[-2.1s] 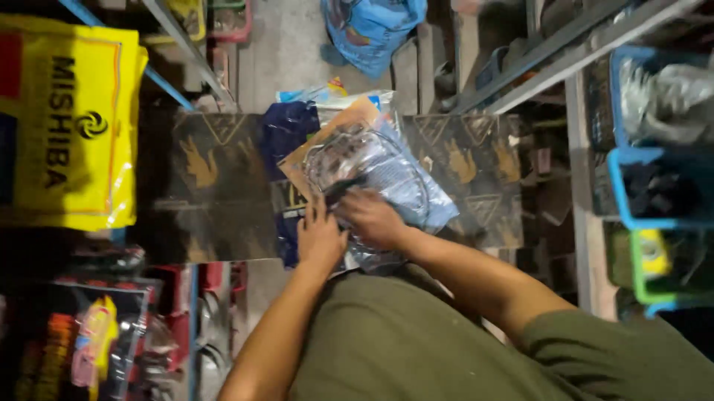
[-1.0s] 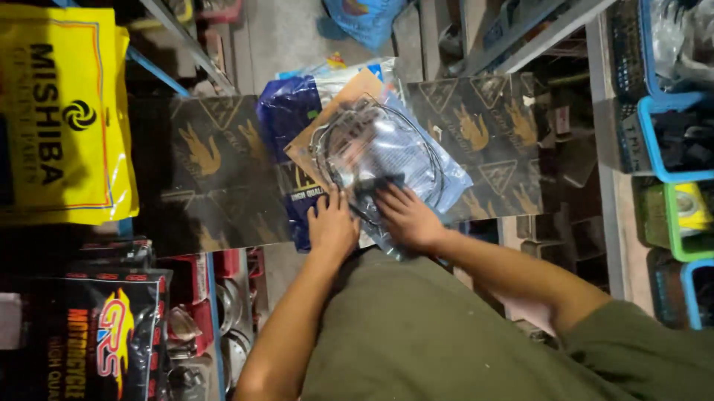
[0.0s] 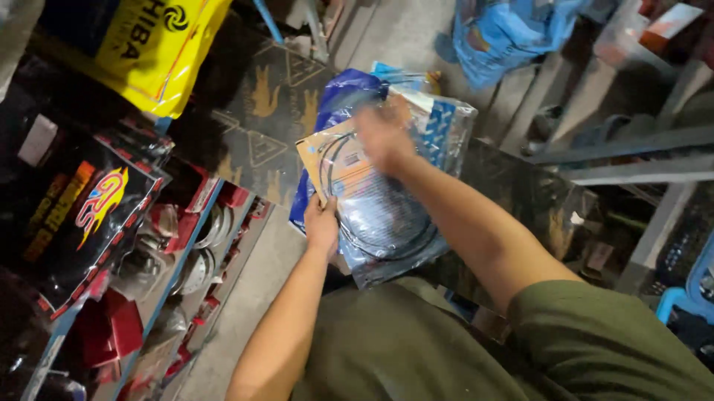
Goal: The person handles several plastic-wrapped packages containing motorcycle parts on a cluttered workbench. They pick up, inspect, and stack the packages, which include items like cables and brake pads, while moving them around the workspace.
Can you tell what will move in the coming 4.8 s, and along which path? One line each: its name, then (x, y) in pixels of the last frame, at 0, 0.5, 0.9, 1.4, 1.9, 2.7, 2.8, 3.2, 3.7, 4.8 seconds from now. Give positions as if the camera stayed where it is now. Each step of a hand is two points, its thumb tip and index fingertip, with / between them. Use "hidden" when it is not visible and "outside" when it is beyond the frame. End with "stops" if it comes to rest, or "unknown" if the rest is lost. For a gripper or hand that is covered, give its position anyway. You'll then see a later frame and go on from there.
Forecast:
orange and navy cable package: (377, 200) (371, 190) (410, 196) (432, 208) (421, 188) (401, 184) (400, 187) (347, 224) (18, 375) outside
dark blue-grey wiping cloth: (363, 106) (445, 243) (393, 208) (385, 215) (379, 221) (493, 231) (492, 223) (462, 230) hidden hidden
left hand: (332, 198)/(331, 191) (368, 188)/(360, 172) (406, 261)/(396, 225) (418, 268)/(391, 230) (389, 248)/(370, 217) (388, 232)/(365, 230) (392, 232)/(370, 231) (339, 273)/(326, 262) outside outside
right hand: (355, 140)/(349, 125) (468, 244)/(456, 227) (397, 240)/(394, 219) (372, 203)/(366, 185) (389, 251)/(386, 227) (472, 249)/(481, 237) (468, 244)/(473, 227) (453, 242)/(467, 227) (96, 364)/(93, 331) outside

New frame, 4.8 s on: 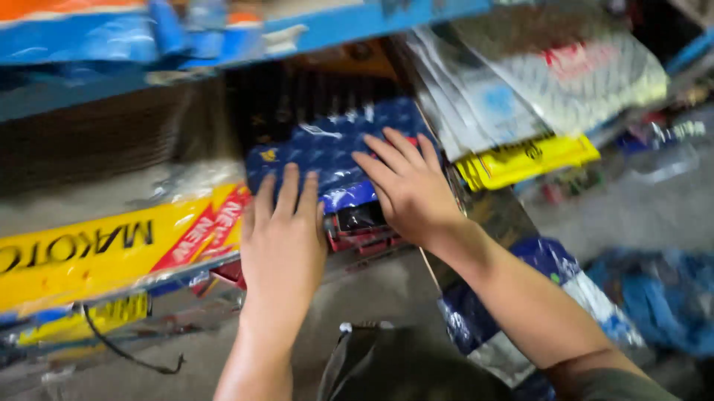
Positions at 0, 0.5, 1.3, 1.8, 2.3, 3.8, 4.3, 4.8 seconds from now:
orange and navy cable package: (329, 128) (380, 192) (380, 192) (380, 192) (380, 192) (380, 192) hidden hidden
dark blue-grey wiping cloth: hidden (643, 373) (648, 366) (650, 270) (583, 258) (536, 291) (543, 347) (552, 380)
purple and silver Yaguso cable package: (524, 306) (501, 291) (477, 309) (486, 329) (478, 329) (476, 350) (485, 345) (490, 331)
left hand: (322, 221)/(313, 187) (565, 298)/(568, 294) (543, 312)/(530, 304) (525, 325)/(523, 314) (517, 318)/(522, 318) (482, 342)/(481, 343) (499, 333)/(494, 339) (504, 341)/(489, 333)
right hand: (373, 193)/(356, 167) (560, 315)/(570, 300) (610, 374)/(626, 355) (583, 282)/(593, 276) (566, 281)/(576, 265) (534, 302)/(533, 288) (545, 355)/(537, 348) (544, 394)/(535, 378)

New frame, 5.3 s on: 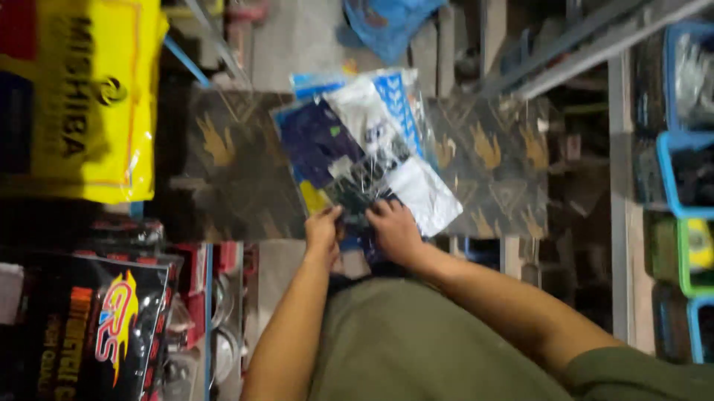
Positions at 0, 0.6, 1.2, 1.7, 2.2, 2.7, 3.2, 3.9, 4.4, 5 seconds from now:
dark blue-grey wiping cloth: (363, 206) (351, 109) (365, 153) (356, 223) (489, 191) (388, 189) (399, 148) (415, 91) (371, 189) (405, 222)
purple and silver Yaguso cable package: (368, 169) (375, 183) (367, 170) (376, 179) (381, 177) (392, 163) (405, 165) (382, 175) (390, 191) (406, 181)
left hand: (339, 205)/(334, 205) (348, 209)/(344, 208) (338, 203)/(336, 200) (352, 201)/(347, 198) (395, 188)/(394, 185) (422, 220)/(403, 197) (439, 217)/(420, 187) (421, 227)/(402, 197) (356, 209)/(352, 181) (358, 211)/(369, 191)
right hand: (380, 221)/(370, 211) (366, 122)/(357, 110) (377, 153)/(366, 141) (376, 232)/(372, 218) (503, 224)/(511, 196) (412, 185)/(392, 169) (360, 137)/(350, 137) (422, 119)/(419, 92) (381, 186)/(367, 166) (432, 268)/(429, 262)

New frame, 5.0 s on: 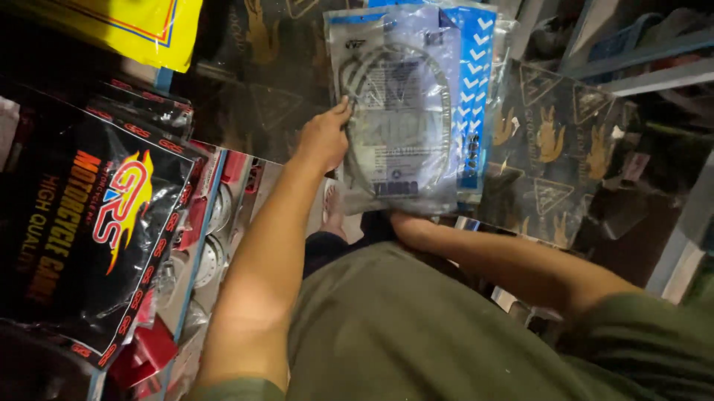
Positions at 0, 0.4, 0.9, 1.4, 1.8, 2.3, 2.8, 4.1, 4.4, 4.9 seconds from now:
dark blue-grey wiping cloth: (389, 155) (413, 186) (400, 175) (385, 143) (382, 84) (421, 132) (353, 189) outside (464, 89) (515, 118)
purple and silver Yaguso cable package: (396, 111) (385, 119) (397, 113) (421, 89) (411, 80) (401, 69) (390, 99) (444, 64) (457, 71) (446, 102)
left hand: (337, 136)/(354, 117) (362, 144)/(353, 123) (369, 140)/(361, 103) (382, 145)/(350, 96) (384, 160)/(343, 117) (374, 166)/(353, 116) (352, 134)/(325, 117) (444, 119)/(384, 92) (422, 124)/(384, 95) (410, 121)/(400, 126)
right hand: (400, 218)/(398, 212) (427, 181)/(416, 172) (381, 125)/(372, 101) (368, 99)/(360, 83) (362, 97)/(345, 81) (398, 95)/(385, 83) (360, 168)/(357, 140) outside (427, 109)/(415, 87) (502, 124)/(505, 112)

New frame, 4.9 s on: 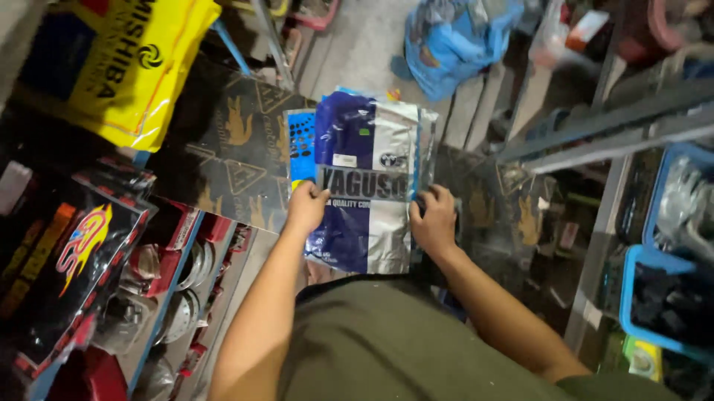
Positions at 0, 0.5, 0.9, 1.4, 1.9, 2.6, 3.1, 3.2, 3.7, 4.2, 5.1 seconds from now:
dark blue-grey wiping cloth: (424, 203) hidden hidden hidden hidden (369, 216) (317, 182) (335, 147) (344, 125) (339, 157) (316, 207)
purple and silver Yaguso cable package: (363, 184) (219, 228) outside outside outside hidden hidden hidden hidden hidden hidden
blue STR cable package: (419, 162) (419, 162) (419, 162) (419, 162) (419, 162) (306, 173) (337, 195) (336, 197) (347, 208) (361, 210) (333, 206)
left hand: (329, 197)/(319, 201) (159, 345)/(129, 315) outside outside outside (255, 205)/(232, 184) (294, 219)/(287, 208) (296, 222)/(284, 200) (303, 220)/(292, 190) (326, 223)/(308, 189) (295, 210)/(295, 176)
right hand: (412, 207)/(417, 197) (303, 242)/(294, 218) outside outside outside (355, 226)/(376, 207) (330, 190)/(321, 174) (338, 162)/(332, 134) (333, 151)/(330, 131) (330, 181)/(326, 160) (318, 219)/(307, 193)

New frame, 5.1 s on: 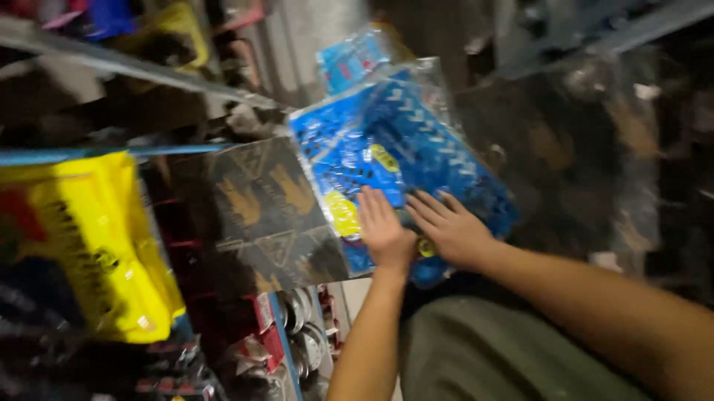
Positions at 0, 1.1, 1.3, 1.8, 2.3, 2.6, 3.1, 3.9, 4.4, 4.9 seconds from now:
dark blue-grey wiping cloth: (418, 212) (407, 143) (429, 109) (463, 173) (495, 236) (520, 197) (572, 114) (454, 194) (511, 152) (484, 169)
blue STR cable package: (413, 184) (440, 183) (441, 179) (442, 178) (470, 184) (494, 195) (474, 159) (466, 153) (467, 160) (509, 147)
left hand: (394, 220)/(379, 187) (429, 219)/(389, 191) (427, 220)/(389, 193) (428, 234)/(403, 224) (440, 211)/(432, 216) (463, 217)/(459, 227) (502, 195)/(470, 177) (486, 233)/(454, 220) (490, 221)/(436, 199) (458, 222)/(457, 192)
right hand: (426, 222)/(402, 201) (368, 170)/(356, 157) (418, 129)/(415, 105) (451, 237)/(442, 211) (504, 243)/(489, 226) (502, 247)/(488, 225) (557, 139)/(553, 109) (413, 216)/(402, 207) (506, 151)/(505, 122) (479, 189)/(469, 164)

